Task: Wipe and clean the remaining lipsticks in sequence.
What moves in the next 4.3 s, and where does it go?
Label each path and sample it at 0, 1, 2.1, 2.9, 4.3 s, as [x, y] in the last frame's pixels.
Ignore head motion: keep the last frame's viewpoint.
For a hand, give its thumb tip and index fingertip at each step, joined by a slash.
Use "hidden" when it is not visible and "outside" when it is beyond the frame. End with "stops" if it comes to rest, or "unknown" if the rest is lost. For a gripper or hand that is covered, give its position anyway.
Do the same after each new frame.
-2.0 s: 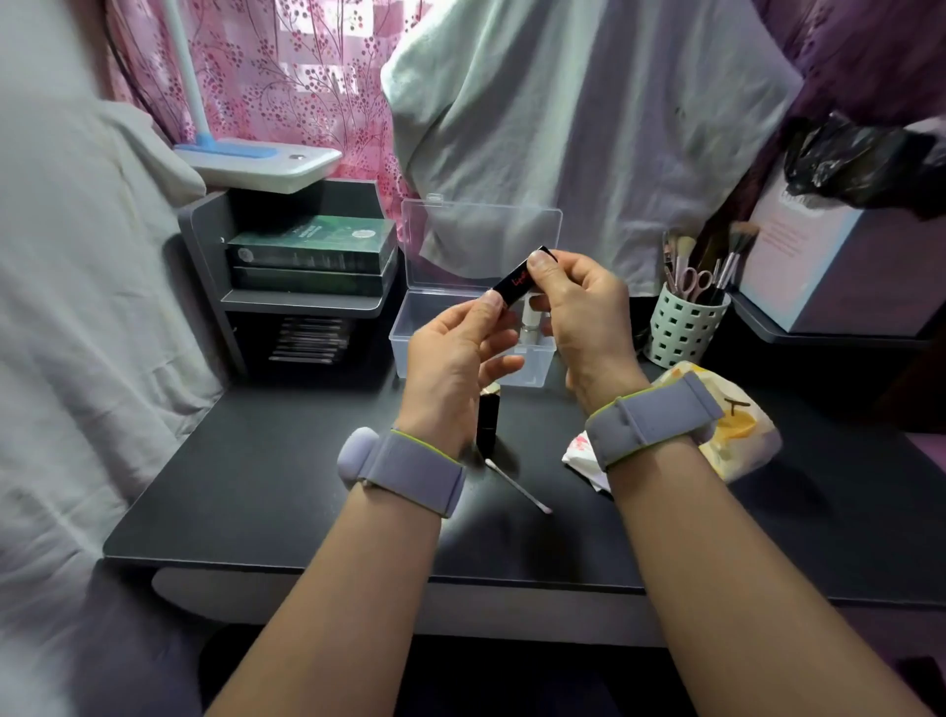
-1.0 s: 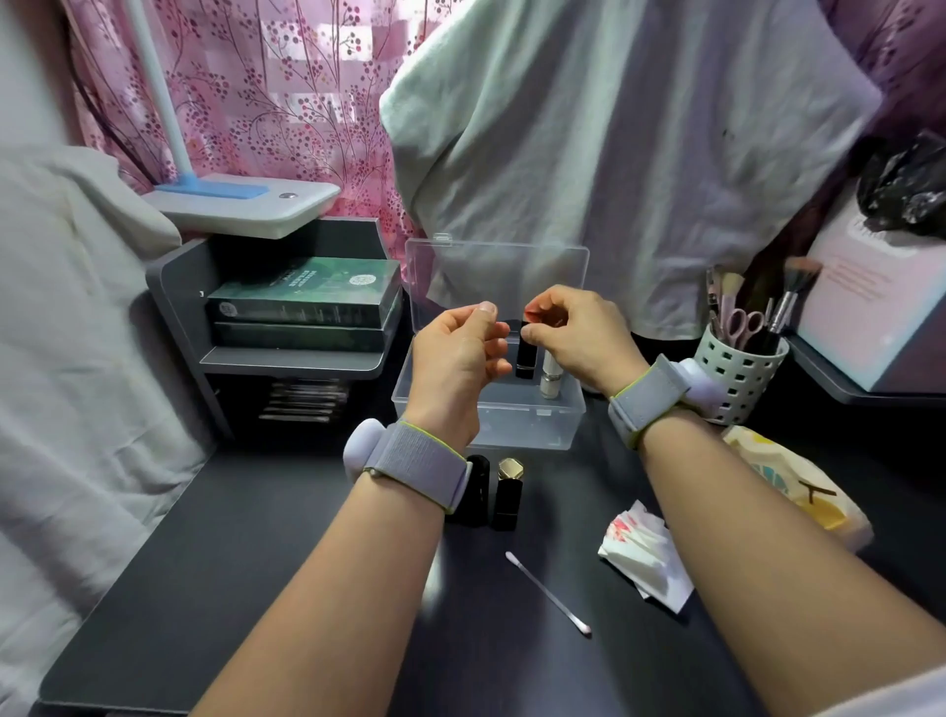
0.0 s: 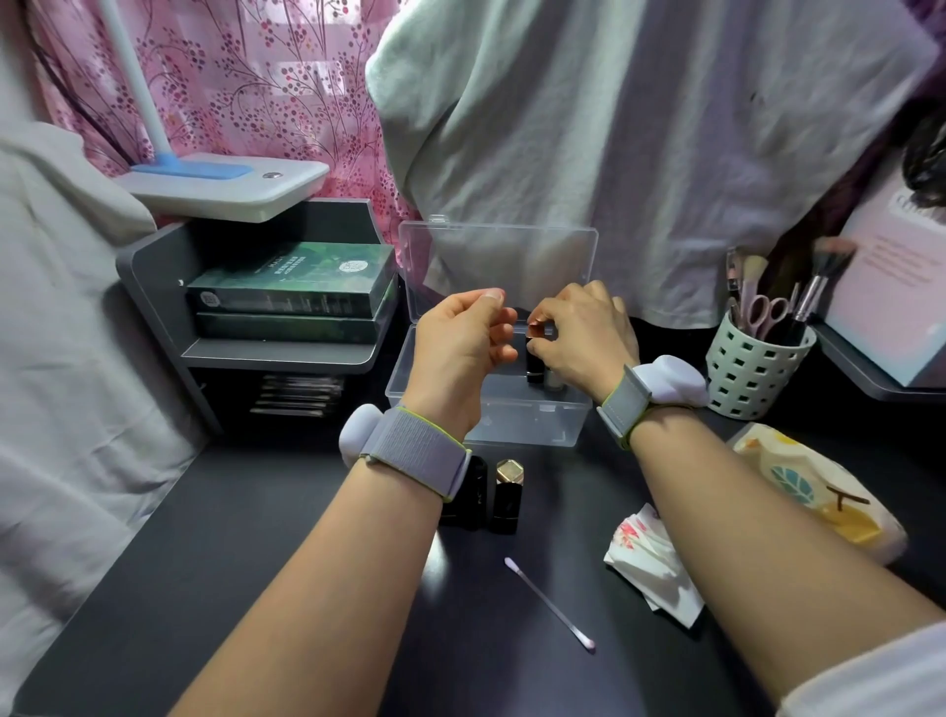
slim black lipstick with red lettering: [537, 355] hidden [543, 394] stops
black and gold red lipstick: [504, 516] [504, 516] [504, 516] [499, 480] [497, 477]
black lipstick cap with gold top: [508, 485] [508, 485] [507, 490] [515, 454] [567, 475]
left hand: [500, 297]/[504, 298] [475, 318]/[483, 315] [457, 408]/[465, 406] [473, 463]/[476, 471] [505, 521]/[507, 520]
right hand: [531, 332]/[533, 324] [496, 340]/[495, 335] [492, 475]/[499, 446] [510, 412]/[517, 425] [563, 435]/[572, 441]

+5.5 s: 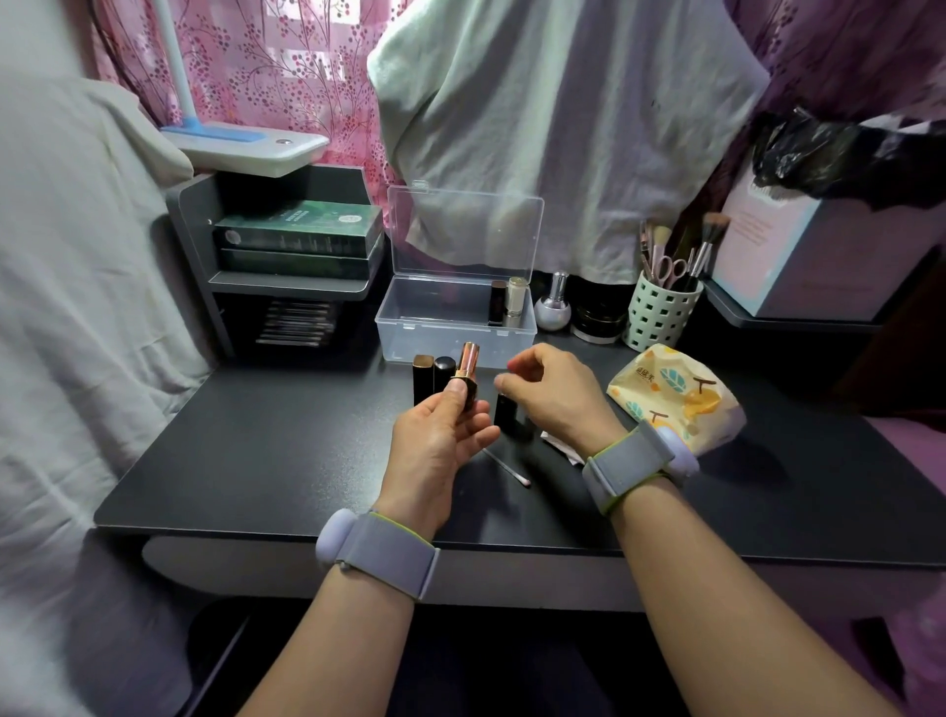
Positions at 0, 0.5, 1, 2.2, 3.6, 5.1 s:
black and gold red lipstick: [464, 375] [473, 367] [470, 362] [477, 362] [507, 365] [485, 377]
stained white tissue: [560, 446] [560, 446] [560, 446] [560, 446] [557, 416] [502, 348]
left hand: [461, 381]/[480, 395] [473, 386]/[473, 378] [459, 366]/[471, 380] [478, 377]/[484, 376] [507, 382]/[499, 378] [507, 380]/[506, 359]
right hand: [497, 376]/[507, 370] [466, 358]/[469, 366] [466, 354]/[468, 360] [498, 343]/[487, 347] [555, 398]/[557, 405] [503, 337]/[499, 342]

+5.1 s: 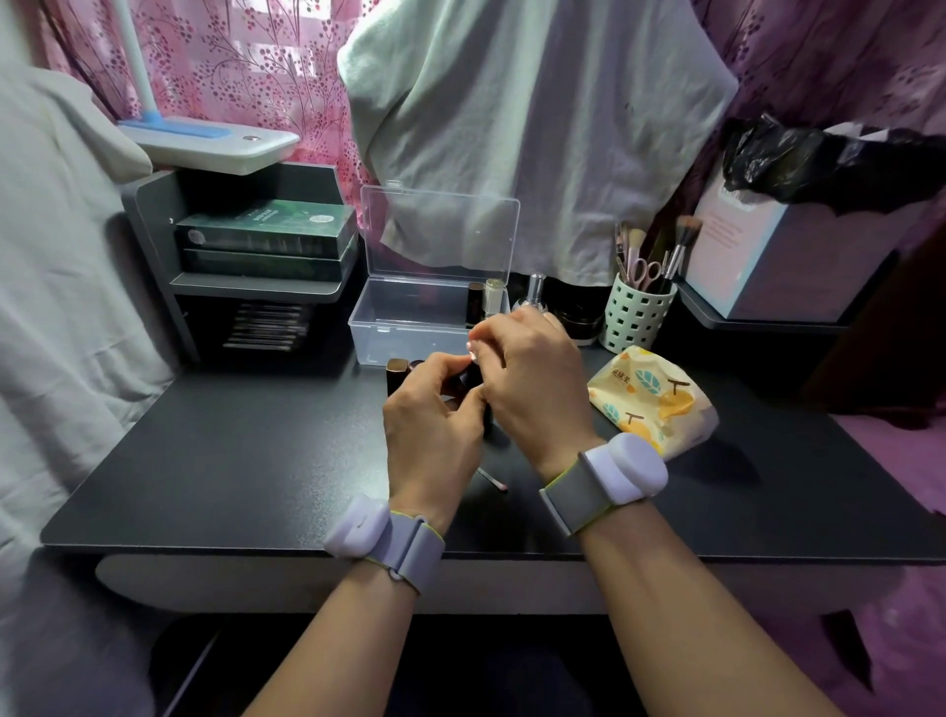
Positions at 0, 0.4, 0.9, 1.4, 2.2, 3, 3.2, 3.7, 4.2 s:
black and gold red lipstick: [460, 381] [461, 369] [458, 370] [457, 366] [456, 368] [456, 352] [455, 350] [448, 359] [454, 341]
stained white tissue: [473, 352] [475, 351] [476, 356] [470, 348] [468, 345] [470, 340] [467, 345] [464, 340] [458, 368]
left hand: [482, 384]/[481, 363] [479, 373]/[471, 357] [478, 374]/[467, 359] [472, 372]/[464, 359] [471, 375]/[460, 362] [460, 367]/[453, 360] [462, 366]/[453, 359] [461, 371]/[446, 357] [447, 361]/[451, 360]
right hand: [478, 340]/[474, 345] [484, 346]/[486, 343] [486, 349]/[487, 345] [478, 350]/[478, 335] [483, 353]/[474, 340] [483, 343]/[481, 331] [482, 353]/[478, 340] [482, 337]/[475, 326] [471, 357]/[469, 344]

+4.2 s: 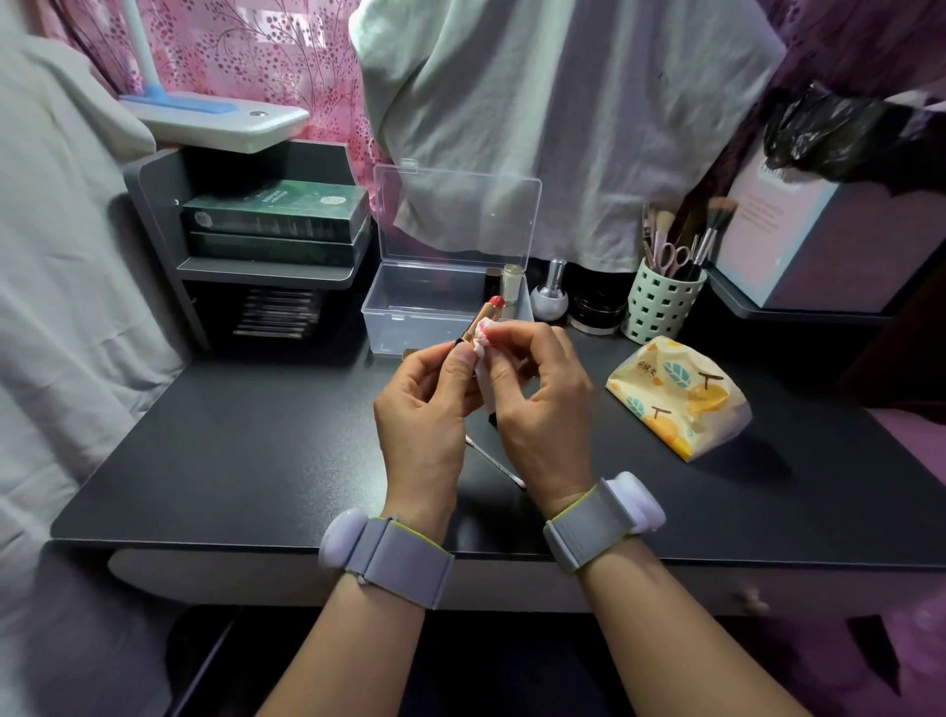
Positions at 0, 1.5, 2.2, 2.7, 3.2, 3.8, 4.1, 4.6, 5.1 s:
black and gold red lipstick: [475, 331] [480, 330] [464, 345] [484, 328] [476, 330] [474, 330] [472, 322] [447, 329] [437, 335]
stained white tissue: [483, 362] [480, 349] [472, 335] [504, 331] [495, 330] [495, 348] [503, 351] [521, 344] [448, 338]
left hand: [467, 353]/[471, 351] [464, 354]/[484, 352] [464, 359]/[463, 351] [465, 341]/[493, 349] [457, 337]/[489, 351] [451, 336]/[487, 346] [458, 337]/[470, 337] [449, 349]/[435, 333] [444, 357]/[430, 338]
right hand: [493, 348]/[491, 334] [489, 341]/[486, 327] [479, 336]/[481, 331] [511, 334]/[510, 328] [502, 315]/[504, 310] [498, 326]/[497, 325] [515, 316]/[514, 317] [537, 311]/[536, 310] [462, 340]/[458, 322]

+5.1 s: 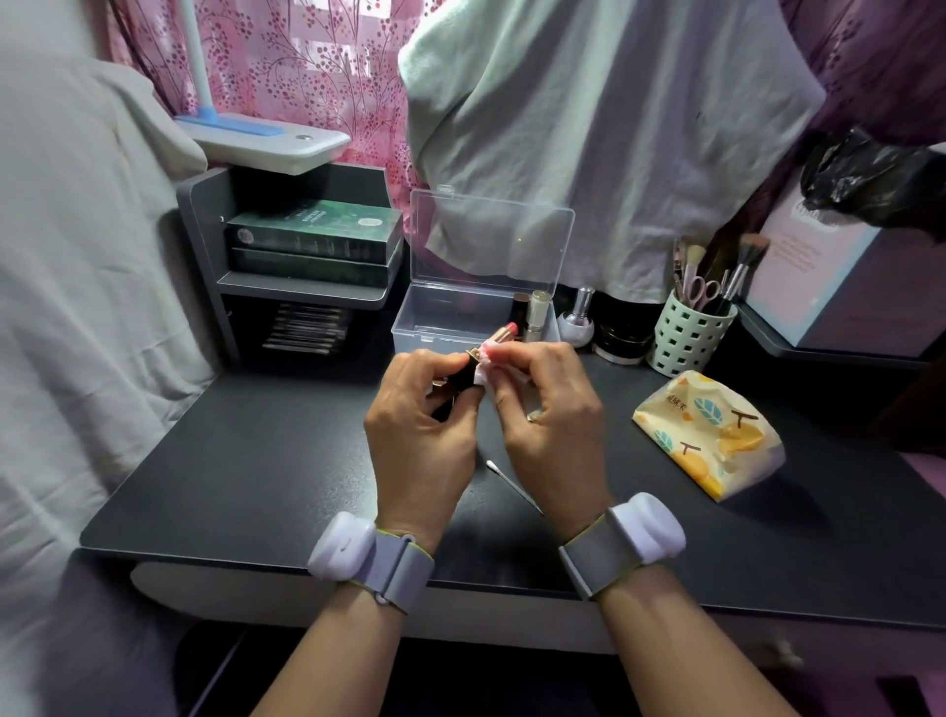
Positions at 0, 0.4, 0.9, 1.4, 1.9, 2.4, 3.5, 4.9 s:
black and gold red lipstick: [473, 362] [476, 364] [479, 368] [462, 381] [466, 383] [466, 371] [477, 363] [509, 375]
stained white tissue: [483, 365] [489, 363] [503, 346] [479, 360] [473, 351] [485, 359] [501, 371] [575, 438]
left hand: [478, 384]/[466, 365] [484, 384]/[464, 369] [480, 388]/[471, 368] [474, 386]/[468, 369] [472, 387]/[476, 362] [481, 379]/[474, 359] [490, 379]/[471, 364] [512, 388]/[494, 388]
right hand: [498, 368]/[495, 350] [501, 368]/[498, 353] [512, 350]/[510, 338] [493, 358]/[486, 353] [487, 343]/[478, 349] [493, 344]/[492, 347] [507, 343]/[501, 345] [584, 421]/[580, 422]

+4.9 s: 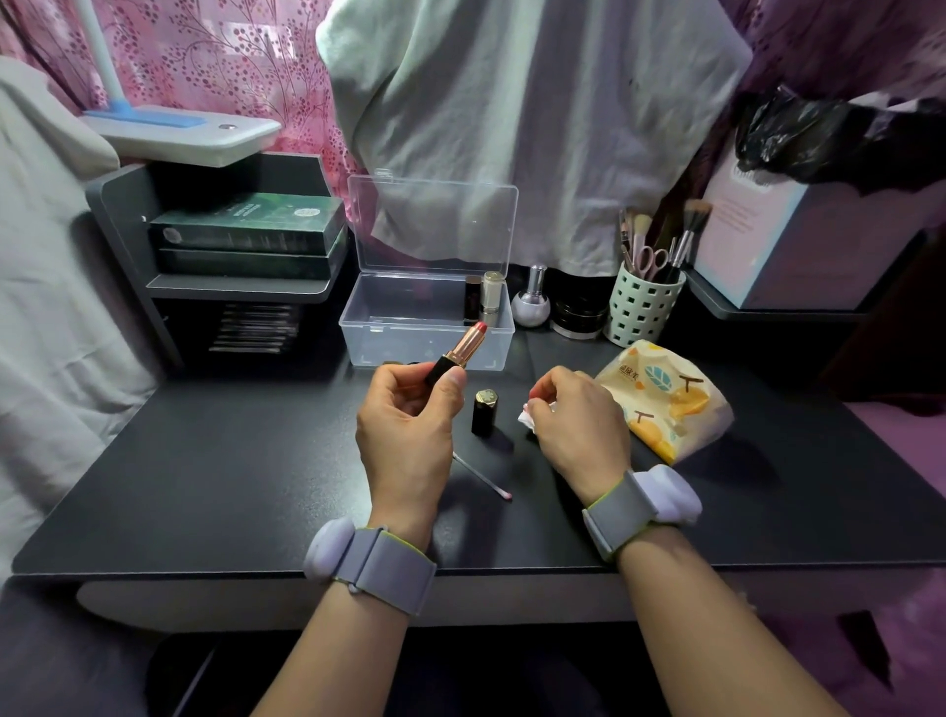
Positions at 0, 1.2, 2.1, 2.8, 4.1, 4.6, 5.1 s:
black and gold red lipstick: [454, 358] [426, 355] [399, 365] [405, 370] [420, 364] stops
stained white tissue: [529, 415] [512, 438] stops
cotton swab: [482, 476] [472, 466] [459, 331] [449, 342] [461, 337] [452, 322] [455, 332]
left hand: [458, 371]/[440, 373] [424, 370]/[409, 375] [401, 380]/[382, 384] [408, 383]/[391, 387] [402, 376]/[407, 382] [414, 385]/[405, 380] [408, 381]/[399, 375]
right hand: [539, 399]/[536, 400] [465, 464]/[483, 453] [456, 319]/[456, 328] [456, 334]/[445, 342] [470, 328]/[459, 336] [460, 312]/[452, 321] [464, 319]/[457, 333]

